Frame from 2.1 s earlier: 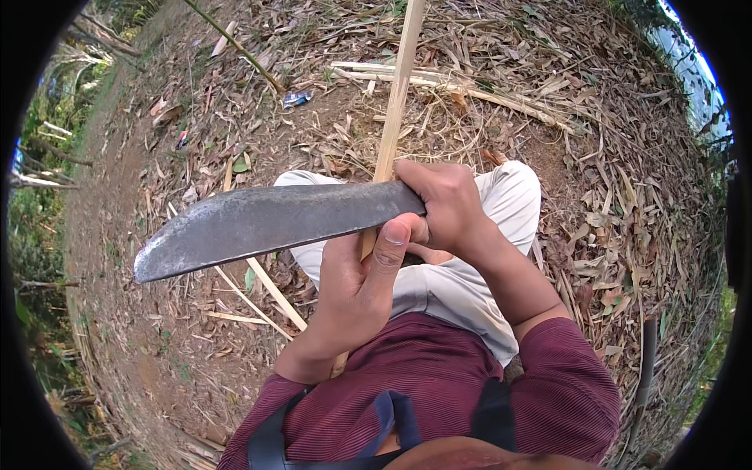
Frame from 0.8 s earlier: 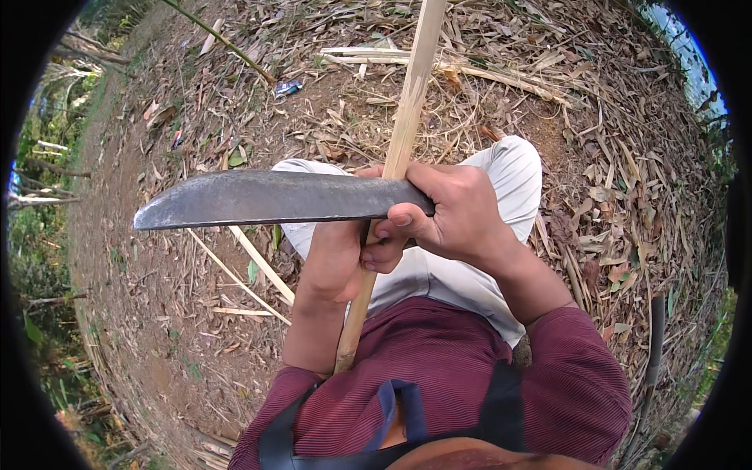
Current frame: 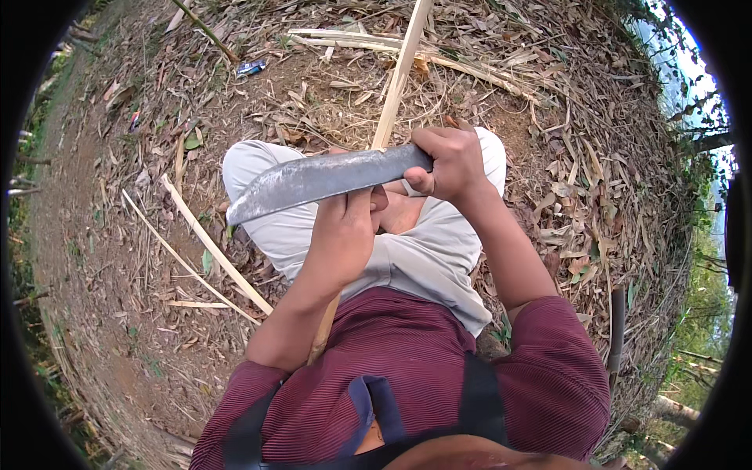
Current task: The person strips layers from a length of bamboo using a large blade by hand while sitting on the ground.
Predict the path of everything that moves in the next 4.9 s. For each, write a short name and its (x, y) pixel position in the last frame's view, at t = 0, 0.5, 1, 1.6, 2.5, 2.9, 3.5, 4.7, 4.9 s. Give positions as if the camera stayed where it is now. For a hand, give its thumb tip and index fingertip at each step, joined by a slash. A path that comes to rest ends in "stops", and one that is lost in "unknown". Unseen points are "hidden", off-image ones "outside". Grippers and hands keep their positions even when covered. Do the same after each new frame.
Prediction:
large steel machete: (353, 170) (489, 62) (320, 151) (462, 33) (324, 186) (342, 189) (573, 123) (332, 193) (345, 189)
long split bamboo slat: (381, 141) (382, 152) (377, 130) (386, 163) (398, 155) (398, 156) (370, 215) (399, 163) (406, 157)
left hand: (362, 180)/(368, 193) (366, 161)/(393, 187) (350, 142)/(372, 150) (385, 180)/(387, 188) (386, 204)/(395, 201) (387, 199)/(387, 203) (361, 232)/(368, 256) (389, 207)/(394, 197) (394, 192)/(395, 188)
right hand: (389, 176)/(422, 155) (507, 111)/(481, 152) (362, 190)/(405, 168) (464, 79)/(480, 113) (366, 219)/(416, 184) (377, 216)/(421, 172) (565, 129)/(552, 163) (374, 218)/(415, 192) (384, 213)/(423, 181)

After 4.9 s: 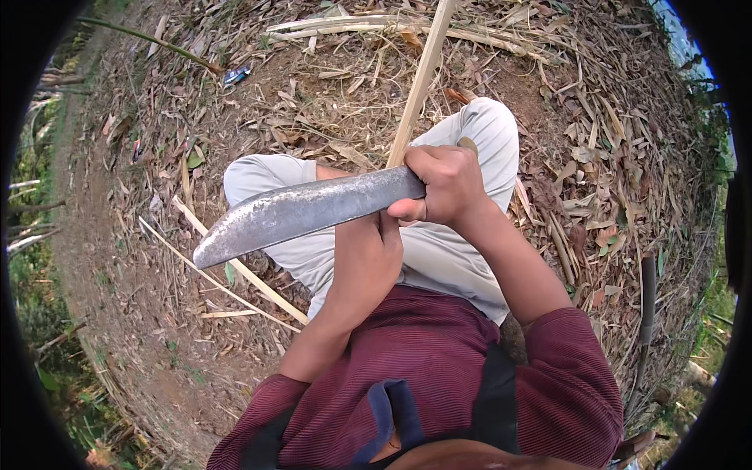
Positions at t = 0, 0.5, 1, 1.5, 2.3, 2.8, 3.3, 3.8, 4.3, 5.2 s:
large steel machete: (335, 201) (533, 85) (322, 174) (331, 214) (470, 136) (443, 157) (471, 96) (304, 149) (358, 167) (462, 21)
long split bamboo slat: (397, 155) (365, 169) (391, 147) (391, 161) (355, 154) (295, 103) (318, 122) (376, 110) (409, 116) (412, 173)
left hand: (388, 198)/(390, 190) (357, 182)/(378, 200) (378, 181)/(391, 182) (377, 211)/(380, 191) (349, 162)/(371, 169) (285, 116)/(315, 125) (315, 135)/(342, 148) (369, 150)/(382, 179) (398, 161)/(401, 184) (413, 187)/(415, 225)
right hand: (378, 224)/(421, 176) (544, 101)/(533, 140) (368, 210)/(421, 181) (373, 231)/(421, 177) (460, 146)/(457, 170) (448, 175)/(447, 176) (484, 129)/(468, 120) (391, 165)/(431, 146) (459, 134)/(474, 131) (516, 61)/(538, 74)

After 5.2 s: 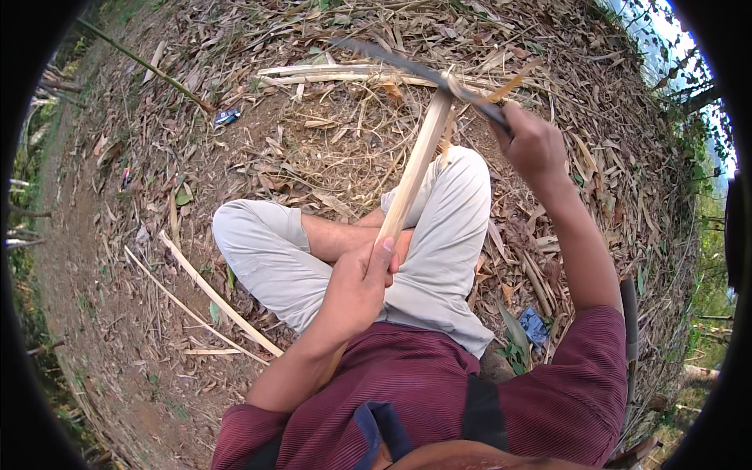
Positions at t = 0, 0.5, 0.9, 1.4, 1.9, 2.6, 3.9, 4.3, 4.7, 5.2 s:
large steel machete: (441, 80) (418, 126) (355, 228) (533, 83) (355, 231) (374, 238) (429, 146) (308, 211) (301, 226) (329, 216)
long split bamboo slat: (391, 227) (381, 212) (381, 202) (372, 242) (369, 206) (388, 206) (342, 212) (357, 183) (353, 191) (385, 176)
left hand: (392, 240)/(394, 274) (371, 224)/(385, 254) (373, 237)/(379, 247) (367, 274)/(370, 290) (355, 236)/(370, 254) (383, 249)/(381, 253) (329, 217)/(351, 256) (336, 217)/(366, 229) (338, 216)/(361, 222) (380, 214)/(385, 233)
right hand: (488, 117)/(509, 127) (461, 172)/(482, 176) (428, 221)/(441, 216) (532, 106)/(538, 124) (412, 240)/(436, 230) (453, 199)/(461, 197) (447, 194)/(456, 195) (388, 226)/(410, 205) (378, 233)/(401, 208) (423, 193)/(431, 187)

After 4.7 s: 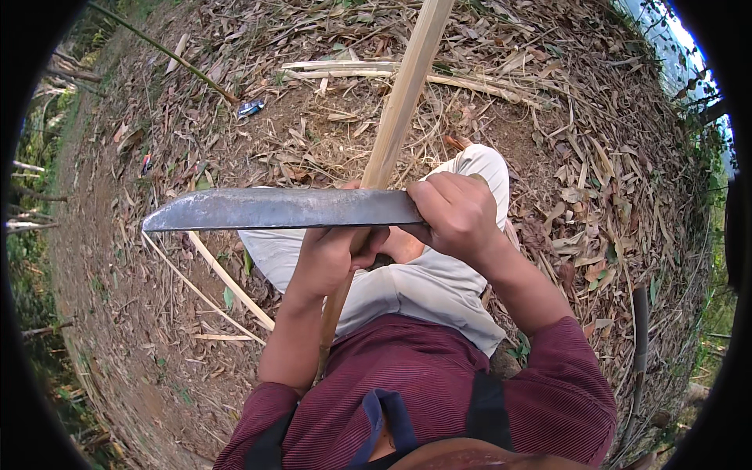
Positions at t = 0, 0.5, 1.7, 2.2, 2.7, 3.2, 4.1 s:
large steel machete: (323, 208) (350, 201) (356, 197) (386, 208) (569, 117) (377, 223) (510, 168)
long split bamboo slat: (375, 176) (406, 163) (403, 176) (424, 179) (413, 223) (410, 202) (91, 157)
left hand: (360, 199)/(382, 207) (400, 199)/(405, 219) (394, 202)/(401, 228) (416, 215)/(417, 234) (407, 231)/(414, 257) (397, 233)/(402, 257) unknown
right hand: (397, 218)/(421, 195) (443, 183)/(450, 176) (422, 219)/(450, 205) (461, 196)/(471, 191) (564, 144)/(558, 169) (424, 243)/(464, 225) (507, 175)/(503, 192)

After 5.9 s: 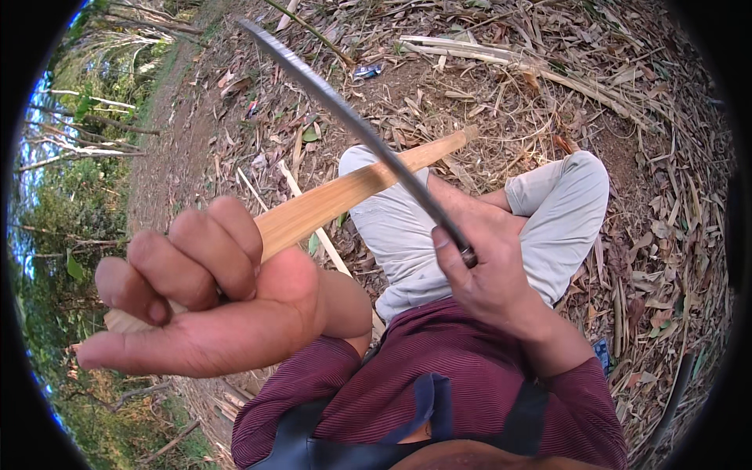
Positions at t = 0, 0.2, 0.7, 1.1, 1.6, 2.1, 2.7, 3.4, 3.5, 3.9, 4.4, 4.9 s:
large steel machete: (376, 143) (351, 212) (311, 275) (377, 223) (351, 251) (358, 257) (369, 266) (395, 257) (420, 229) (435, 229) (371, 308) (455, 205)
long split bamboo slat: (353, 188) (388, 209) (396, 228) (390, 224) (402, 232) (403, 241) (399, 246) (430, 241) (430, 247) (429, 254) (425, 257) (432, 251)
left hand: (85, 360)/(161, 306) (142, 429)/(209, 375) (186, 430)/(251, 390) (202, 442)/(242, 392) (256, 469)/(282, 420) (259, 465)/(284, 417) outside/(288, 416) (342, 458)/(305, 424) (348, 456)/(308, 424) (349, 458)/(324, 430) (345, 463)/(313, 429) (349, 458)/(325, 429)
right hand: (436, 238)/(452, 237) (424, 268)/(445, 261) (410, 313)/(426, 296) (433, 277)/(444, 275) (418, 307)/(431, 284) (430, 304)/(452, 296) (445, 278)/(464, 275) (456, 300)/(470, 289) (459, 290)/(472, 285) (463, 289)/(472, 285) (455, 296)/(468, 289) (470, 270)/(480, 270)

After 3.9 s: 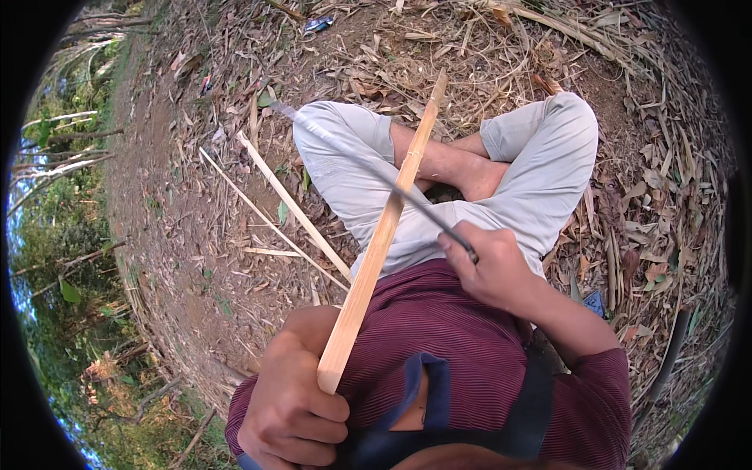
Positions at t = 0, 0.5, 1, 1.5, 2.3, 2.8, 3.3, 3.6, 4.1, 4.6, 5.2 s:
large steel machete: (397, 188) (336, 288) (420, 157) (340, 281) (322, 307) (335, 335) (357, 235) (325, 285) (455, 119) (432, 117) (413, 107)
long split bamboo slat: (387, 226) (381, 230) (390, 222) (377, 224) (387, 215) (387, 215) (394, 210) (399, 205) (409, 198) (375, 185) (305, 174)
left hand: (324, 468)/(297, 438) outside/(285, 440) outside/(297, 438) (325, 464)/(290, 424) (322, 469)/(295, 435) outside/(300, 436) (318, 467)/(304, 444) (326, 469)/(303, 449) outside/(309, 452) outside/(269, 432) (141, 405)/(179, 377)
right hand: (437, 255)/(448, 249) (429, 263)/(443, 254) (444, 231)/(456, 229) (420, 289)/(432, 271) (421, 279)/(436, 269) (418, 317)/(431, 300) (438, 248)/(456, 244) (429, 252)/(442, 244) (461, 168)/(466, 170) (453, 165)/(460, 160) (435, 150)/(443, 156)

